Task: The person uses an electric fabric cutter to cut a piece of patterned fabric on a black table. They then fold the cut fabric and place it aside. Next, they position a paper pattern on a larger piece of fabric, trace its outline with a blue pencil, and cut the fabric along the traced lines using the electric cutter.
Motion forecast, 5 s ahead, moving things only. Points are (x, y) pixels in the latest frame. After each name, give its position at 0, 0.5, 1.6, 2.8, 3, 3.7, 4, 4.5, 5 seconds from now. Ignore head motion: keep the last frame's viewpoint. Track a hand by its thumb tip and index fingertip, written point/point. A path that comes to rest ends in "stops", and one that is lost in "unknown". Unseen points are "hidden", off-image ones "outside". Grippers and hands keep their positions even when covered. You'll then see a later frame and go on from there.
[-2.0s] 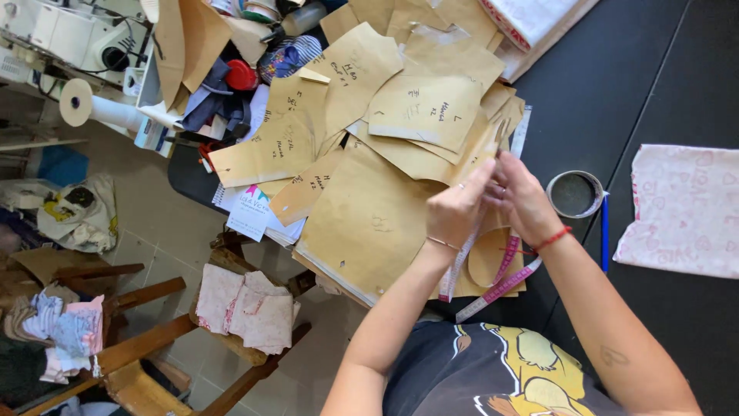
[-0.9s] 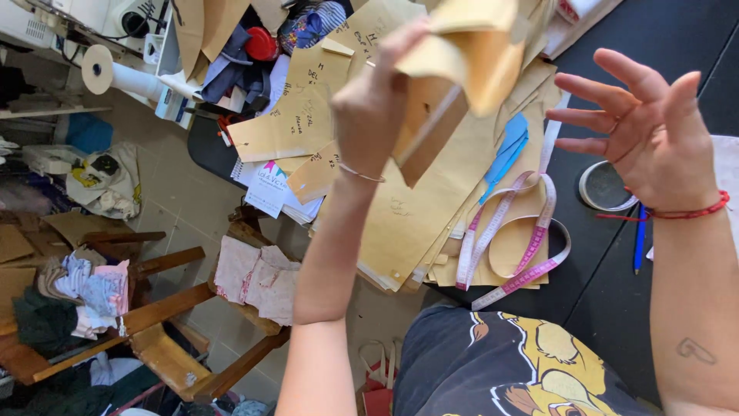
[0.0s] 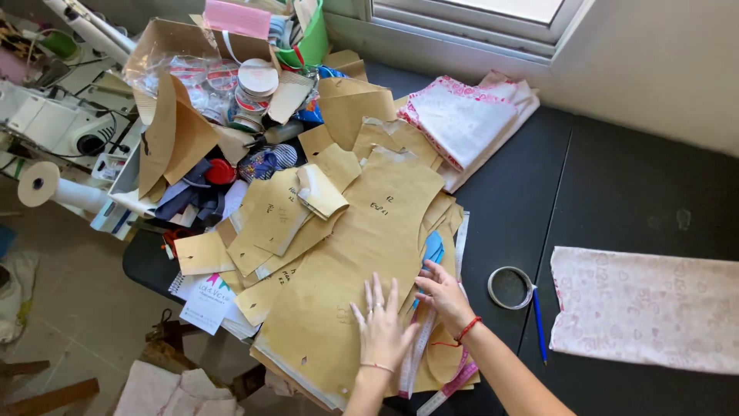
large size 12 paper bodice patterns: (358, 260) (344, 254) (318, 238) (319, 228) (321, 219) (321, 224) (324, 222) (355, 239) (361, 252)
paper back bodice pattern marked T4: hidden hidden (338, 246) (329, 230) (330, 237) (368, 250) (354, 252) (458, 260) outside
paper front bodice pattern with deep neckline: hidden hidden hidden hidden hidden hidden hidden (419, 365) outside
left hand: (413, 323)/(392, 279) (395, 321)/(381, 277) (304, 296)/(305, 239) (293, 277)/(306, 238) (291, 277)/(302, 238) (291, 283)/(303, 241) (294, 283)/(306, 243) (361, 297)/(365, 269) (602, 412)/(610, 406)
right hand: (417, 279)/(424, 262) (383, 288)/(393, 260) (405, 298)/(414, 279) (332, 290)/(336, 277) (346, 286)/(348, 277) (395, 286)/(402, 279) (377, 282)/(396, 273) (490, 299)/(497, 287) outside

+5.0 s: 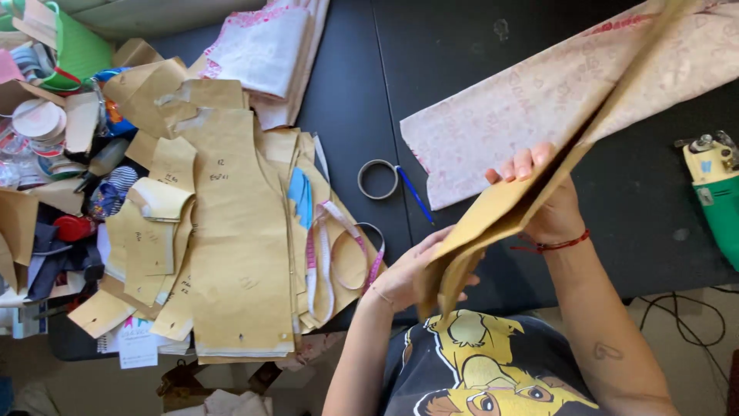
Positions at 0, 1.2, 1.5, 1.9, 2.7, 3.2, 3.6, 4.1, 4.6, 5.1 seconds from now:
paper back bodice pattern marked T4: (566, 168) (667, 82) (650, 91) (649, 98) (650, 106) (645, 102) (647, 105) (645, 101) (640, 109) (634, 111)
paper front bodice pattern with deep neckline: (508, 206) (546, 116) (538, 121) (535, 121) (537, 124) (537, 124) (534, 125) (535, 121) (531, 124) (524, 117)
left hand: (435, 242)/(454, 233) (456, 144)/(440, 150) (459, 140)/(434, 135) (449, 141)/(417, 123) (443, 143)/(432, 139) (438, 145)/(428, 136) (528, 157)/(524, 132) (549, 162)/(538, 127) (546, 165)/(534, 132) (539, 168)/(526, 136)
right hand: (534, 175)/(530, 169) (618, 120)/(643, 97) (616, 125)/(672, 100) (623, 124)/(655, 105) (625, 122)/(653, 112) (623, 120)/(648, 107) (624, 118)/(649, 104) (634, 120)/(649, 102) (640, 121)/(649, 118) (411, 215)/(430, 208)

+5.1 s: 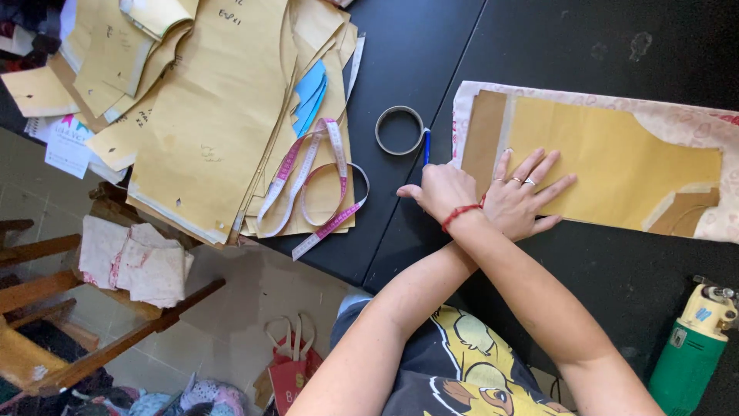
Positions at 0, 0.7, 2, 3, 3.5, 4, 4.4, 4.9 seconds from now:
blue pencil: (427, 153) (461, 130) (537, 91) outside outside outside outside outside
left hand: (559, 218)/(573, 180) (533, 190)/(546, 167) (550, 215)/(557, 184) (573, 214)/(598, 173) (622, 225)/(660, 200) (618, 222)/(698, 190) (626, 228)/(707, 186) (623, 233)/(706, 196)
right hand: (408, 186)/(430, 190) (458, 171)/(459, 171) (510, 90)/(507, 85) (686, 138)/(687, 138) outside outside outside (724, 242)/(728, 239)

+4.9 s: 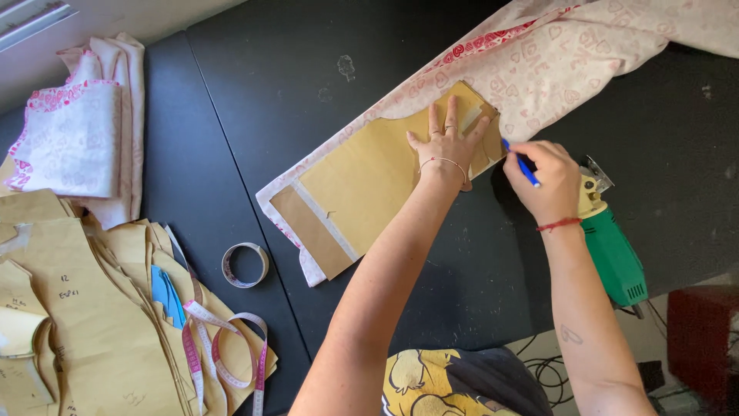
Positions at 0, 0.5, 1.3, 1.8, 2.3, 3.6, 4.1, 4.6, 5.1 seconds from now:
paper back bodice pattern marked T4: (493, 144) (469, 151) (430, 163) (408, 296) (408, 296) (408, 296) (408, 296) (394, 302) outside
paper front bodice pattern with deep neckline: (375, 179) (373, 172) (344, 187) (378, 182) (381, 173) (383, 172) (360, 183) (339, 297) (390, 349)
blue pencil: (521, 163) (522, 142) (511, 163) (549, 235) (498, 169) (496, 153) (529, 238) (535, 259) (535, 259)
left hand: (462, 190)/(484, 119) (462, 167)/(455, 137) (403, 165)/(392, 164) (446, 158)/(445, 139) (438, 199)/(449, 154) (449, 193)/(459, 154) (418, 200)/(436, 154) (344, 392)/(358, 384) outside
right hand: (513, 151)/(511, 148) (492, 143)/(506, 128) (489, 171)/(496, 152) (516, 233)/(514, 223) (470, 173)/(473, 158) (489, 146)/(492, 139) (523, 245)/(525, 226) (457, 277)/(496, 239) outside

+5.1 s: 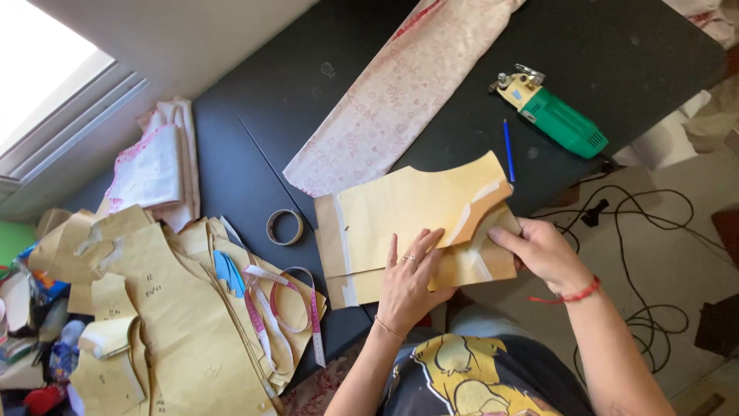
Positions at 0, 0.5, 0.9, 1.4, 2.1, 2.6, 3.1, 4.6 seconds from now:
paper back bodice pattern marked T4: (450, 260) (718, 299) outside outside hidden hidden hidden hidden
paper front bodice pattern with deep neckline: (404, 214) outside outside outside hidden hidden hidden hidden
green electric fabric cutter: (552, 112) (552, 112) (552, 112) (552, 112) (552, 112) (536, 109) (542, 109) (476, 74)
left hand: (459, 282)/(444, 253) (617, 305)/(611, 276) outside outside (665, 313)/(664, 280) (461, 222)/(456, 204) (433, 134)/(434, 129) (439, 98)/(438, 87)
right hand: (489, 225)/(497, 243) (634, 373)/(707, 330) outside outside (727, 280)/outside (544, 134)/(558, 93) (532, 101)/(525, 110) (447, 79)/(466, 66)

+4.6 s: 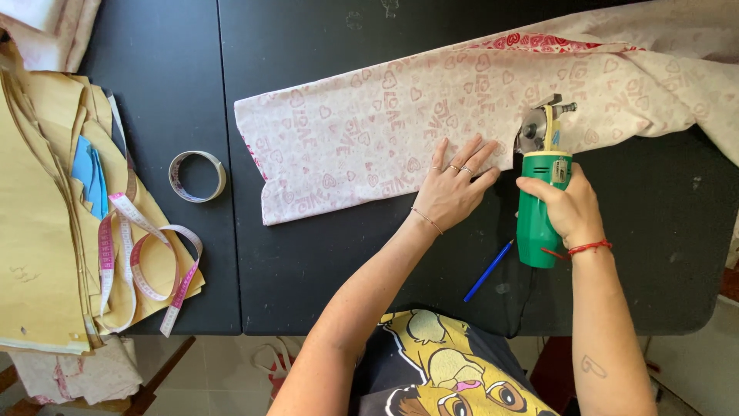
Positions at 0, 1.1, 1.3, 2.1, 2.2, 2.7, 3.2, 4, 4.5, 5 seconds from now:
green electric fabric cutter: (543, 185) (551, 109) (543, 80) (345, 294) (329, 289) (318, 258) (298, 195) (324, 230) (373, 262) (437, 334)
narrow pink fabric scrap: hidden hidden hidden hidden hidden (233, 221) (231, 197) (39, 404) hidden hidden
left hand: (485, 180)/(496, 170) (482, 182)/(492, 175) (482, 182)/(492, 175) (264, 240)/(258, 232) (262, 235)/(256, 229) (233, 237)/(235, 238) (234, 235)/(238, 235) outside (98, 352)/(98, 350) (326, 269)/(324, 230)
right hand: (512, 182)/(544, 174) (530, 117)/(541, 97) (520, 88)/(530, 74) (306, 320)/(339, 288) (283, 315)/(322, 285) (267, 279)/(308, 256) (234, 217)/(281, 191) (284, 249)/(289, 233) (332, 291)/(344, 276) (402, 351)/(421, 336)

